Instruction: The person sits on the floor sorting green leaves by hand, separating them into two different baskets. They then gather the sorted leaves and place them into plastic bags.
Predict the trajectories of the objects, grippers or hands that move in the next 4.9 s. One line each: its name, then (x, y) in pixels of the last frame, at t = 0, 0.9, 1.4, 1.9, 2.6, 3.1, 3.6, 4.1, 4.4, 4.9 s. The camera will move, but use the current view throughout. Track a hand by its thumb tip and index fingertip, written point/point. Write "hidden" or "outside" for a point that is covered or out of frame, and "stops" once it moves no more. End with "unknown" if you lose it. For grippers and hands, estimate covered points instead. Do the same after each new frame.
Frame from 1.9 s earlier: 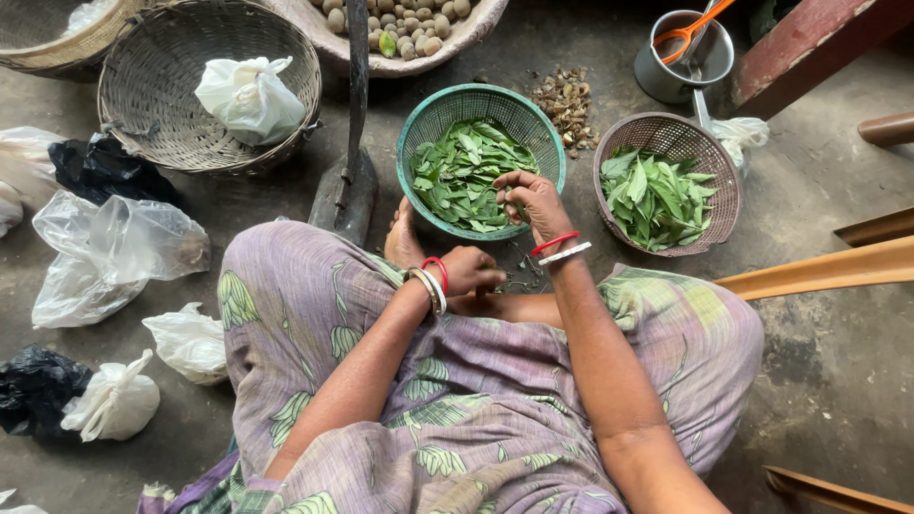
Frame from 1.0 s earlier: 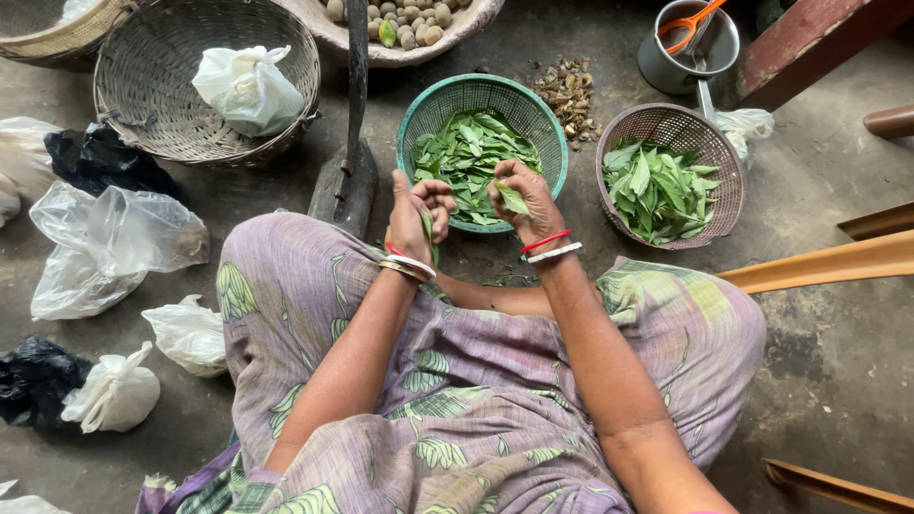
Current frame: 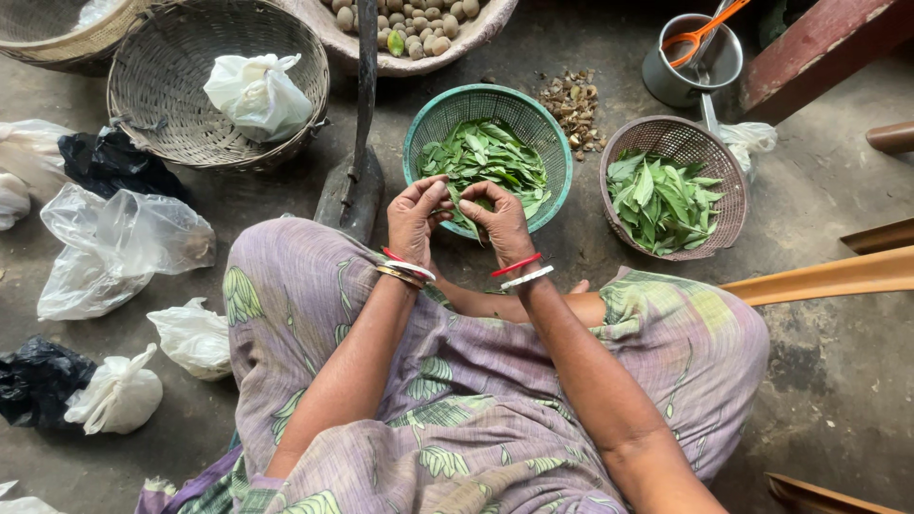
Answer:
brown plastic colander with leaves: (673, 187) (673, 187) (673, 187) (673, 187) (673, 187) (673, 187) (673, 187) (673, 187) (677, 176) (679, 163)
small green leafy sprig: (460, 208) (464, 214) (476, 218) (464, 210) (635, 149) hidden hidden hidden hidden hidden
left hand: (435, 186)/(441, 178) (454, 199)/(453, 192) (453, 198)/(457, 199) (442, 191)/(444, 192) (504, 252)/(509, 248) (535, 341)/(536, 330) (515, 281)/(520, 252) (513, 290)/(513, 275) stops
right hand: (461, 205)/(465, 200) (462, 205)/(464, 205) (476, 199)/(477, 200) (467, 202)/(464, 202) (639, 149)/(638, 146) (548, 203)/(534, 195) (523, 192)/(517, 180) (630, 212)/(645, 216) (598, 182)/(598, 180) (658, 163)/(650, 141)

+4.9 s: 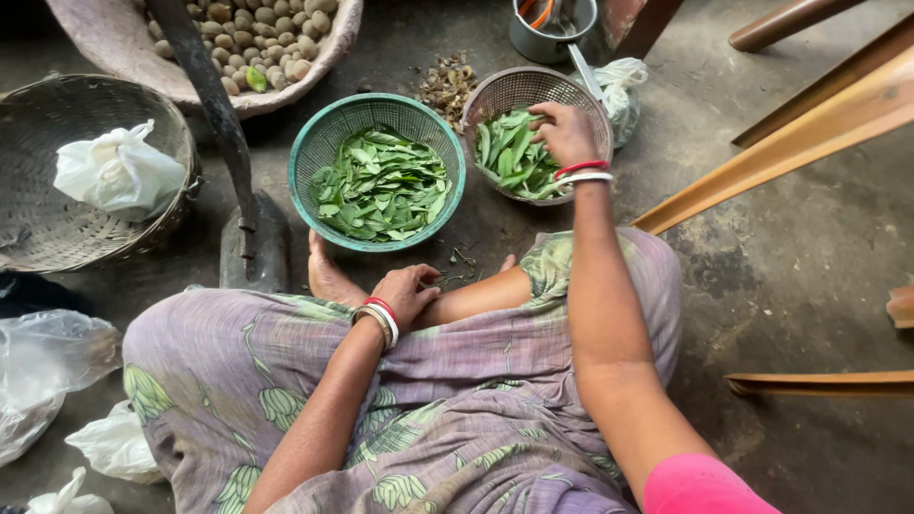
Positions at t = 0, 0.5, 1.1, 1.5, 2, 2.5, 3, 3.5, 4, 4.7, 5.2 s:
green plastic colander with leaves: (377, 171) (377, 171) (377, 171) (377, 171) (387, 169) (361, 144) stops
bunch of green leaves on stems: hidden hidden hidden hidden (408, 207) (420, 169) (423, 139) (421, 158) (388, 194) (327, 188) (348, 186)
single green leaf: hidden hidden hidden hidden hidden hidden hidden hidden (415, 284) (410, 274) (393, 169)
left hand: (436, 291)/(435, 276) (424, 279)/(413, 251) (423, 285)/(414, 265) (431, 268)/(415, 259) (391, 237)/(408, 236) (432, 241)/(419, 225) (479, 254)/(459, 208) (436, 215)/(466, 212) (381, 179)/(399, 173) (320, 179)/(332, 168) (356, 179)/(366, 173)
right hand: (544, 130)/(531, 110) (519, 169)/(510, 148) (522, 147)/(513, 129) (415, 223)/(415, 200) (406, 212)/(404, 202) (436, 165)/(435, 160) (443, 140)/(442, 133) (438, 144)/(431, 135) (410, 203)/(395, 185) (418, 276)/(417, 265) (400, 166)/(391, 157)

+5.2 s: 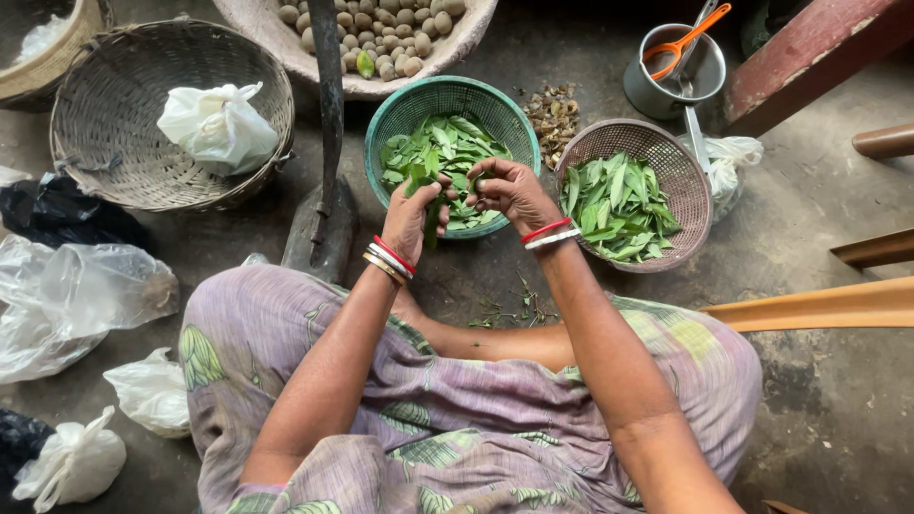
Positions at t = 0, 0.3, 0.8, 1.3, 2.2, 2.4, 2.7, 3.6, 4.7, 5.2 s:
bunch of green leaves on stems: (426, 190) (443, 176) (406, 178) (420, 184) (420, 187) (417, 189) (425, 185) stops
left hand: (435, 185)/(444, 181) (447, 182)/(461, 184) (424, 177)/(432, 176) (444, 185)/(445, 177) (444, 188)/(447, 191) (440, 186)/(445, 188) (452, 189)/(453, 183) (455, 199)/(456, 194) stops
right hand: (479, 182)/(472, 171) (491, 160)/(468, 163) (469, 162)/(474, 158) (457, 191)/(458, 199) (458, 184)/(461, 193) (474, 171)/(474, 180) (465, 184)/(467, 194) (571, 175)/(577, 150) (469, 194)/(470, 187) (465, 198)/(465, 191)

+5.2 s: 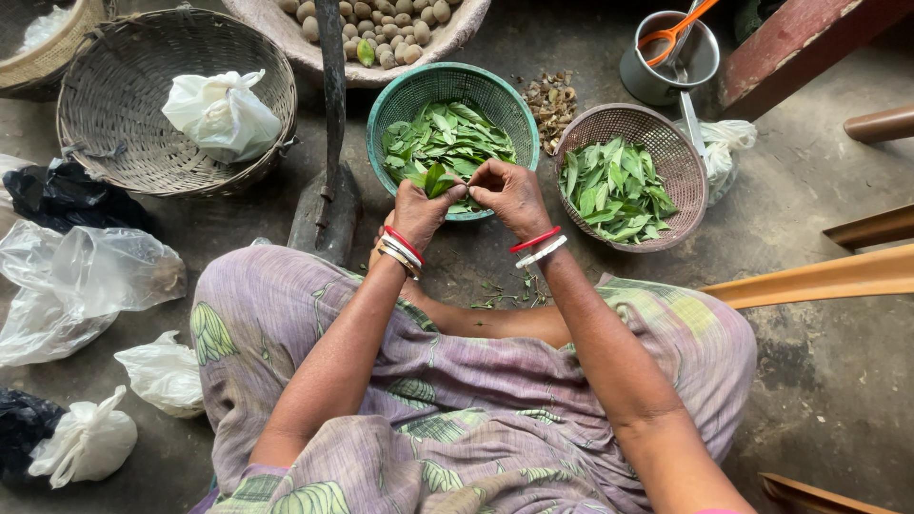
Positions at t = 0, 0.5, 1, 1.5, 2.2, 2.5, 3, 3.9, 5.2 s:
bunch of green leaves on stems: (436, 181) (435, 181) (434, 181) (421, 183) (469, 223) (475, 239) (430, 217) (469, 248) (441, 232)
left hand: (464, 189)/(462, 185) (465, 190)/(463, 182) (459, 187)/(458, 184) (449, 184)/(449, 184) (495, 242)/(493, 236) (497, 262)/(495, 257) (460, 222)/(459, 220) (483, 261)/(491, 260) (476, 249)/(471, 246)
right hand: (472, 192)/(472, 185) (471, 191)/(472, 184) (465, 195)/(465, 189) (478, 186)/(478, 185) (494, 197)/(477, 204) (492, 206)/(481, 206) (501, 224)/(488, 218) (498, 224)/(497, 221) (488, 246)/(489, 235)

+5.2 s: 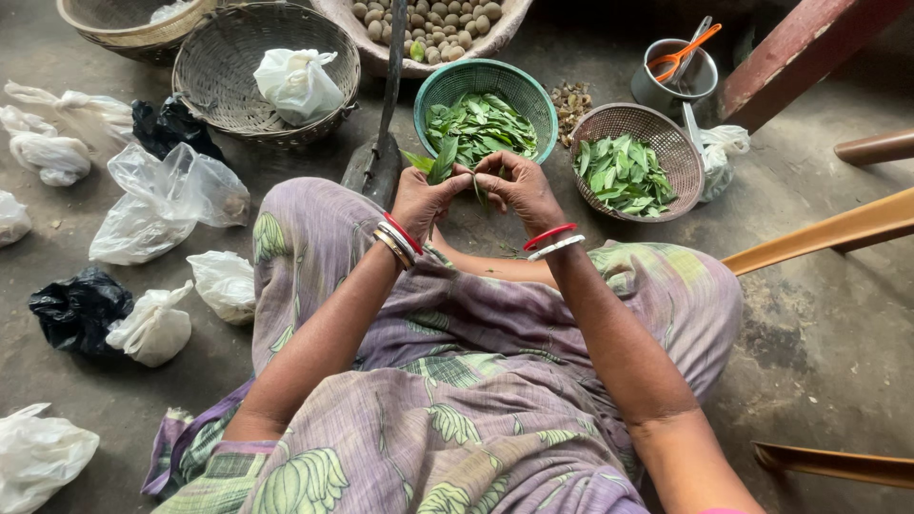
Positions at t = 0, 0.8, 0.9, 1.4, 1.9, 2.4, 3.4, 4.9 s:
bunch of green leaves on stems: (440, 163) (452, 159) (458, 157) (432, 142) (384, 111) (298, 143) (334, 291) (218, 394)
left hand: (467, 177)/(464, 177) (479, 166)/(476, 160) (480, 165)/(477, 162) (451, 145)/(444, 139) (406, 110)/(399, 108) (325, 133)/(326, 138) (370, 290)/(365, 281) (244, 364)/(245, 362)
right hand: (478, 178)/(480, 171) (485, 171)/(488, 172) (490, 168)/(491, 170) (464, 151)/(464, 147) (424, 101)/(428, 98) (412, 108)/(408, 101) (365, 190)/(350, 196) (270, 172)/(261, 161)

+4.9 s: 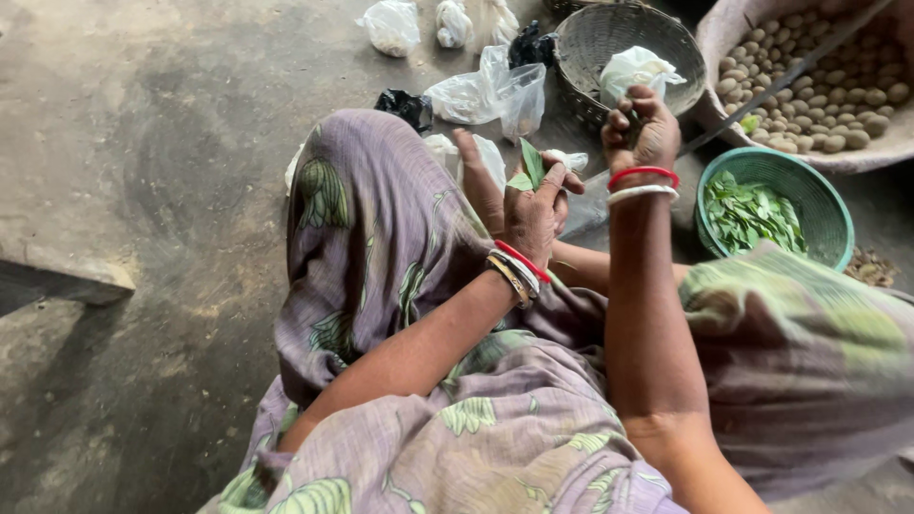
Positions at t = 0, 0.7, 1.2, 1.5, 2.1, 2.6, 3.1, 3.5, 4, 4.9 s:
bunch of green leaves on stems: (528, 167) (498, 131) (461, 116) (400, 116) (420, 150) (395, 76) (381, 100) (381, 107) (357, 51) (358, 42)
left hand: (559, 163)/(559, 163) (530, 122)/(534, 124) (489, 112)/(493, 109) (425, 106)/(427, 107) (438, 144)/(442, 155) (370, 47)/(417, 87) (375, 74)/(406, 104) (416, 109)/(406, 98) (391, 48)/(393, 51) (392, 39)/(392, 40)
right hand: (637, 100)/(638, 90) (612, 9)/outside outside (582, 60)/(585, 45) (491, 89)/(489, 81) (423, 51)/(418, 60) (421, 67)/(420, 69) (428, 78)/(432, 79) (444, 46)/(441, 41) (412, 40)/(413, 46)

